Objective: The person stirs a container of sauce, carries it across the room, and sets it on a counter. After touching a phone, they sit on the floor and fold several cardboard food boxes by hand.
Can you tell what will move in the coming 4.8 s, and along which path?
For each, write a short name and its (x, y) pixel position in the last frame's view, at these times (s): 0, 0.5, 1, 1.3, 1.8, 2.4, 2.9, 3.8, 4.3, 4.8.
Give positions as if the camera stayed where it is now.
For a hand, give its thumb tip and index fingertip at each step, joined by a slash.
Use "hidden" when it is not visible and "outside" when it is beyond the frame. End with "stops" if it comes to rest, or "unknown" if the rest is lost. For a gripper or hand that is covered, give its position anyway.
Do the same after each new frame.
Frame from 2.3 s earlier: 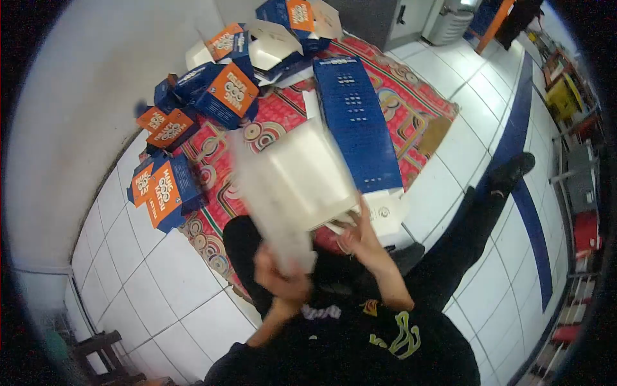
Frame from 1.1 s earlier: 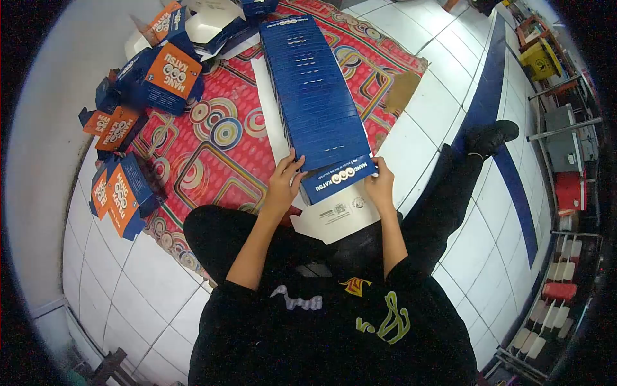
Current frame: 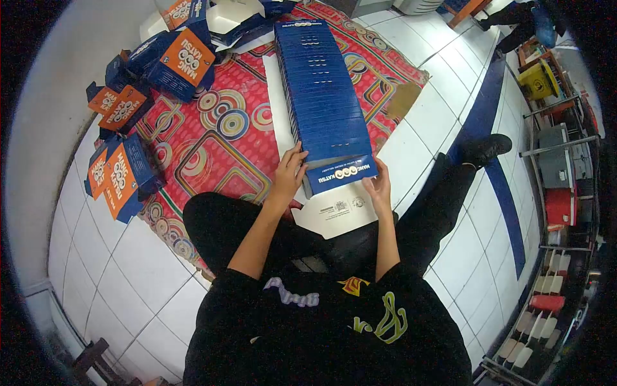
blue cardboard food box: (339, 191) (342, 187) (349, 179) (345, 177) (343, 176) (345, 178) (340, 180) (345, 185) hidden hidden
left hand: (306, 165)/(306, 152) (306, 163)/(308, 150) (307, 160)/(307, 149) (306, 160)/(307, 148) (302, 162)/(295, 143) (301, 168)/(298, 157) (309, 179)/(301, 159) (308, 166)/(300, 157) unknown
right hand: (363, 174)/(375, 158) (370, 161)/(375, 156) (325, 186)/(332, 168) (314, 174)/(318, 161) (313, 189)/(325, 174) (309, 177)/(312, 176) (370, 170)/(374, 158) (371, 172)/(372, 169) unknown

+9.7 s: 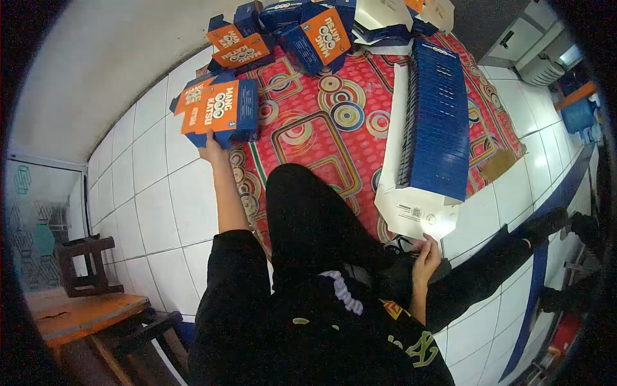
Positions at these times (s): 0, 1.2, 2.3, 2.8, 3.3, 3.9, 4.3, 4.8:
blue cardboard food box: (201, 122) (396, 165) (423, 222) (449, 220) (444, 217) (444, 215) (439, 215) (434, 215)
blue cardboard food box: (228, 110) (360, 153) (357, 117) stops
left hand: (209, 127)/(205, 127) (359, 212)/(382, 205) (412, 188)/(423, 180) (416, 186)/(421, 179) (415, 184)/(424, 171) (414, 184)/(419, 178) (412, 185)/(415, 172) (402, 186)/(404, 173)
right hand: (428, 241)/(424, 235) (402, 116)/(402, 108) (459, 211)/(462, 209) (420, 208)/(431, 199) (415, 201)/(424, 193) (419, 195)/(424, 192) (407, 206)/(419, 204) (407, 198)/(410, 200)

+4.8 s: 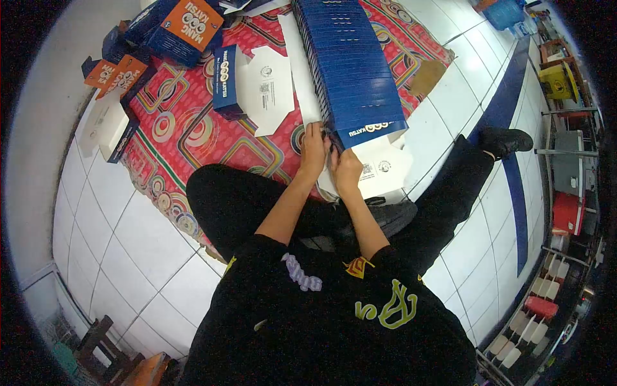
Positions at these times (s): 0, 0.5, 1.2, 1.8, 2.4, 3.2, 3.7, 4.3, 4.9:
blue cardboard food box: (250, 88) (250, 88) (250, 88) (250, 88) (250, 88) (250, 88) (252, 84) (377, 193) (372, 175)
left hand: (325, 138)/(322, 123) (325, 139)/(323, 124) (336, 150)/(324, 129) (335, 146)/(323, 129) (338, 145)/(325, 122) (339, 137)/(334, 116) (247, 96)/(223, 80) (353, 241)/(364, 224) (342, 137)/(353, 118)
right hand: (335, 149)/(339, 149) (333, 145)/(338, 150) (387, 135)/(391, 138) (387, 138)/(392, 131) (390, 135)/(395, 117) (398, 132)/(413, 107) (387, 136)/(394, 131) (413, 160)/(438, 117) (399, 144)/(401, 145)

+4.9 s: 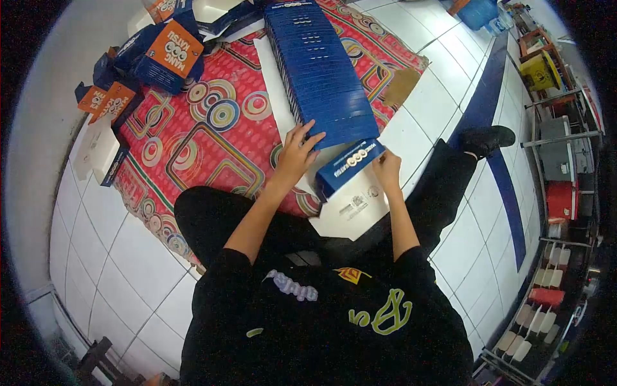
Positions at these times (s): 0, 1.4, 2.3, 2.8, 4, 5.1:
blue cardboard food box: (352, 187) (355, 161) (354, 161) (346, 160) (338, 160) (342, 171)
left hand: (316, 152)/(324, 133) (308, 142)/(308, 121) (308, 145)/(308, 129) (303, 151)/(297, 136) (306, 159)/(299, 139) (311, 167)/(310, 148)
right hand: (375, 154)/(376, 155) (316, 155)/(318, 143) (315, 153)/(317, 138) (311, 167)/(317, 161) (367, 144)/(368, 139) (391, 164)/(393, 137)

